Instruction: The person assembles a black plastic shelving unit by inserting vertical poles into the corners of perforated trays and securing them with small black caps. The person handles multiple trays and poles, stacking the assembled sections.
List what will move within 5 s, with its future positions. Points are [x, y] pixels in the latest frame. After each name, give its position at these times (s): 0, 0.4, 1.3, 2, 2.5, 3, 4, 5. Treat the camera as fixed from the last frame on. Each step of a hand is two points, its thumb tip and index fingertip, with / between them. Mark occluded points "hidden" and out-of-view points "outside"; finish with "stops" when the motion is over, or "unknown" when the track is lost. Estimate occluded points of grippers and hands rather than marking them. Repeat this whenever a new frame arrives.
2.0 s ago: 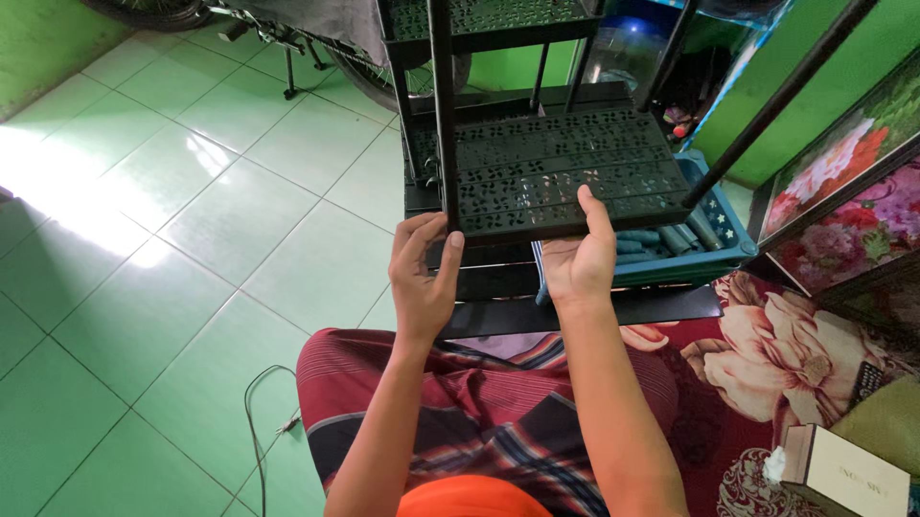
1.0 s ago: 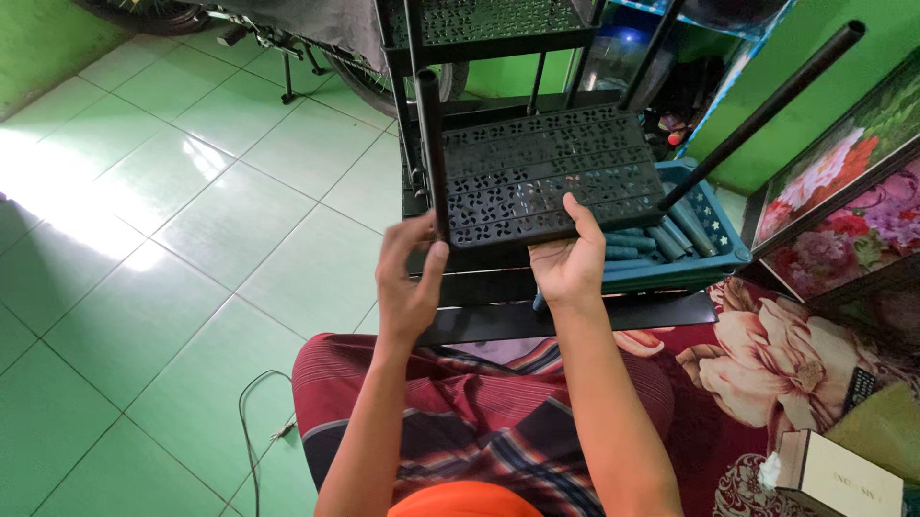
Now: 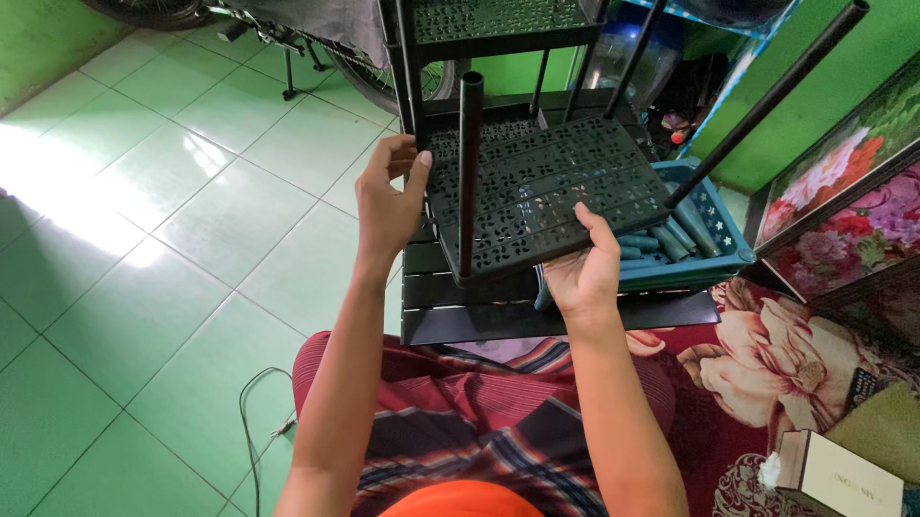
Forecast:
black perforated tray with four poles: [543, 190] [565, 194] [572, 178] [620, 108] outside hidden hidden hidden
left hand: [424, 153]/[412, 139] [440, 228]/[452, 180] [457, 202]/[452, 184] [424, 100]/[424, 68] outside unknown
right hand: [584, 208]/[572, 194] [607, 200]/[592, 187] [641, 193]/[607, 174] [726, 95]/[754, 29] unknown

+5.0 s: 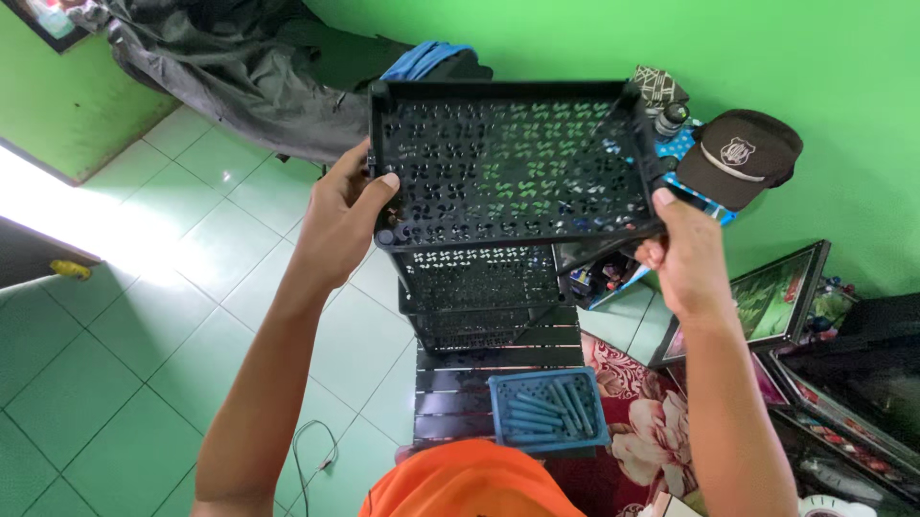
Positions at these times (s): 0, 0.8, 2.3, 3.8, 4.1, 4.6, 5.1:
left hand: [390, 179]/[390, 137] [386, 182]/[396, 167] [377, 187]/[378, 143] [384, 186]/[382, 141] [384, 189]/[382, 142] [386, 191]/[381, 148] [390, 191]/[381, 151]
right hand: [665, 195]/[653, 223] [634, 194]/[640, 222] [575, 267]/[574, 267] [560, 296]/[561, 285] [560, 296]/[562, 283] [532, 303]/[546, 306] [417, 228]/[416, 211]

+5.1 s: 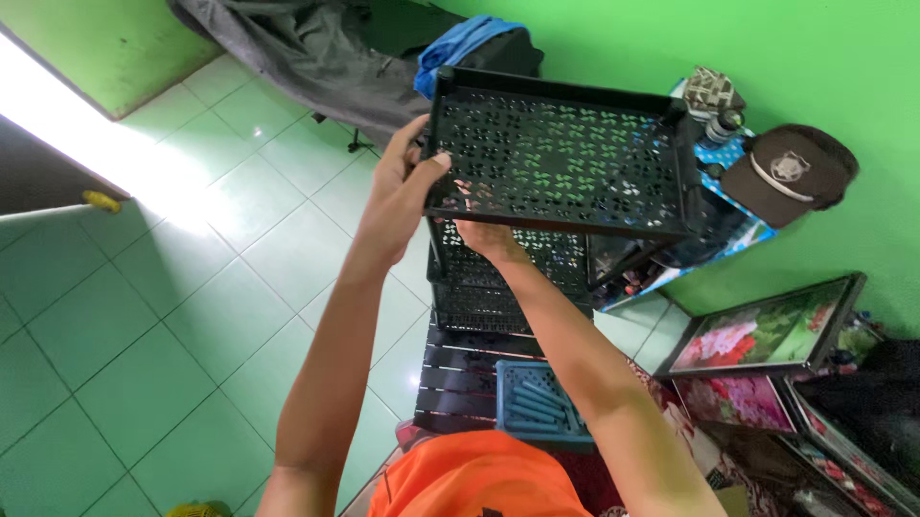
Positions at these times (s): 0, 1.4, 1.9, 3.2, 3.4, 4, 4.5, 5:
left hand: [442, 159]/[437, 117] [442, 157]/[433, 121] [426, 265]/[431, 232] [431, 263]/[434, 252] stops
right hand: [453, 202]/[454, 184] [448, 278]/[447, 267] [446, 272]/[445, 259] [585, 284]/[612, 280] [580, 273]/[597, 256] [586, 269]/[583, 262] [592, 269]/[588, 269] [590, 270]/[587, 269]

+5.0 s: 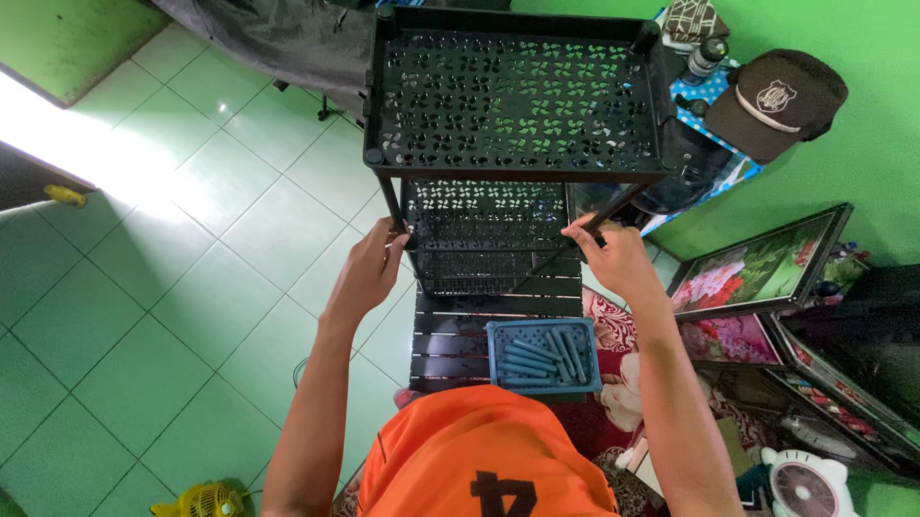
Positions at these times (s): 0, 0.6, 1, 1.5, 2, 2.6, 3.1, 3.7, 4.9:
black perforated tray with four poles: [517, 98] [516, 101] [525, 100] [545, 90] [546, 104] [550, 107] [554, 115] [557, 117] [504, 102]
black three-tier plastic rack: [489, 240] [489, 240] [489, 240] [453, 213] [442, 215] [446, 219] [460, 231] [462, 236] [486, 228]
left hand: [404, 237]/[401, 224] [397, 246]/[395, 217] [407, 268]/[386, 226] [425, 175]/[407, 147] [425, 168]/[424, 152] [427, 167]/[426, 152] [430, 182]/[425, 159] [434, 177]/[434, 170] [489, 289]/[476, 309]
right hand: [571, 229]/[569, 227] [567, 229]/[570, 219] [475, 257]/[478, 248] [415, 128]/[427, 102] [421, 126]/[431, 103] [407, 119]/[415, 96] [404, 117]/[411, 93] [406, 117]/[410, 96] [618, 251]/[622, 273]

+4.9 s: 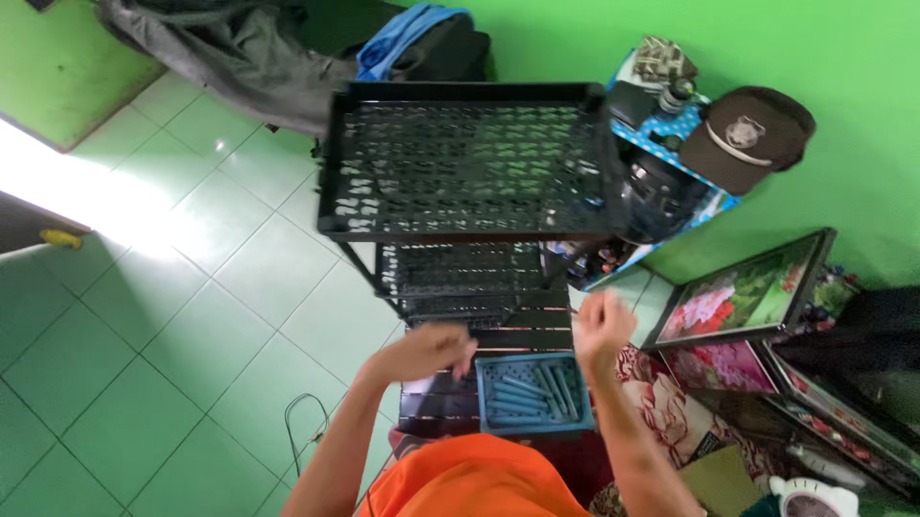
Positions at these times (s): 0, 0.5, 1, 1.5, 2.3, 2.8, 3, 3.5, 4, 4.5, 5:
black perforated tray with four poles: [471, 162] [394, 176] [386, 167] [391, 164] [431, 151] [429, 154] [426, 152] [436, 155] [432, 147] [461, 135] [497, 144]
black three-tier plastic rack: [460, 283] [474, 284] [437, 273] [440, 275] [452, 268] [455, 271] [455, 269] [452, 275] [459, 273] [462, 265] [476, 263]
left hand: [464, 345]/[452, 365] [508, 205]/[513, 185] [526, 200]/[530, 178] [522, 207]/[525, 183] [550, 279]/[546, 268] [550, 281]/[548, 269] [547, 282]/[545, 271] [585, 262]/[570, 258] [570, 244]/[561, 262] [402, 311]/[387, 304] [411, 291]/[403, 289]
right hand: [591, 302]/[597, 324] [510, 238]/[522, 209] [506, 225]/[504, 210] [537, 229]/[538, 217] [529, 294]/[526, 280] [530, 292]/[528, 276] [530, 291]/[529, 273] [527, 298]/[526, 286] [528, 297]/[528, 279] [505, 332]/[510, 338] [347, 287]/[350, 266]

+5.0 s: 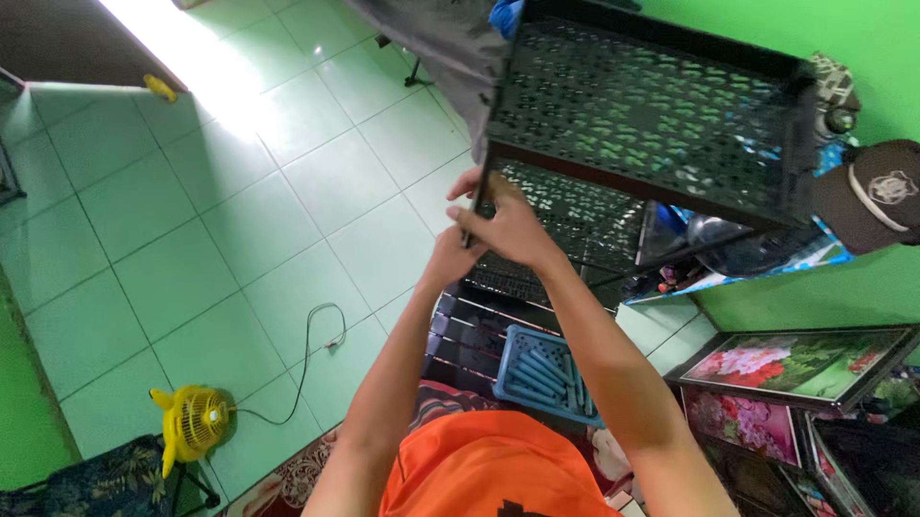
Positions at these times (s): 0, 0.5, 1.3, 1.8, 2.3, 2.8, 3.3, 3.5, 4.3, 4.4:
black perforated tray with four poles: [650, 115] [667, 113] [677, 119] [672, 122] [672, 121] [662, 113] [658, 107] [654, 104] [631, 110] [626, 115]
left hand: [487, 243]/[478, 238] [485, 240]/[484, 239] [480, 241]/[476, 240] [482, 236]/[478, 236] [481, 239]/[477, 233] [436, 152]/[455, 120] [480, 143]/[511, 113] [480, 141]/[510, 112] [466, 124]/[502, 171] [471, 124]/[500, 174]
right hand: [451, 212]/[458, 192] [457, 190]/[479, 214] [459, 189]/[482, 213] [462, 184]/[480, 213] [461, 186]/[480, 215] [471, 183]/[482, 152] [499, 165]/[495, 148] [503, 167]/[496, 151] [590, 268]/[600, 266] [708, 278]/[714, 283]

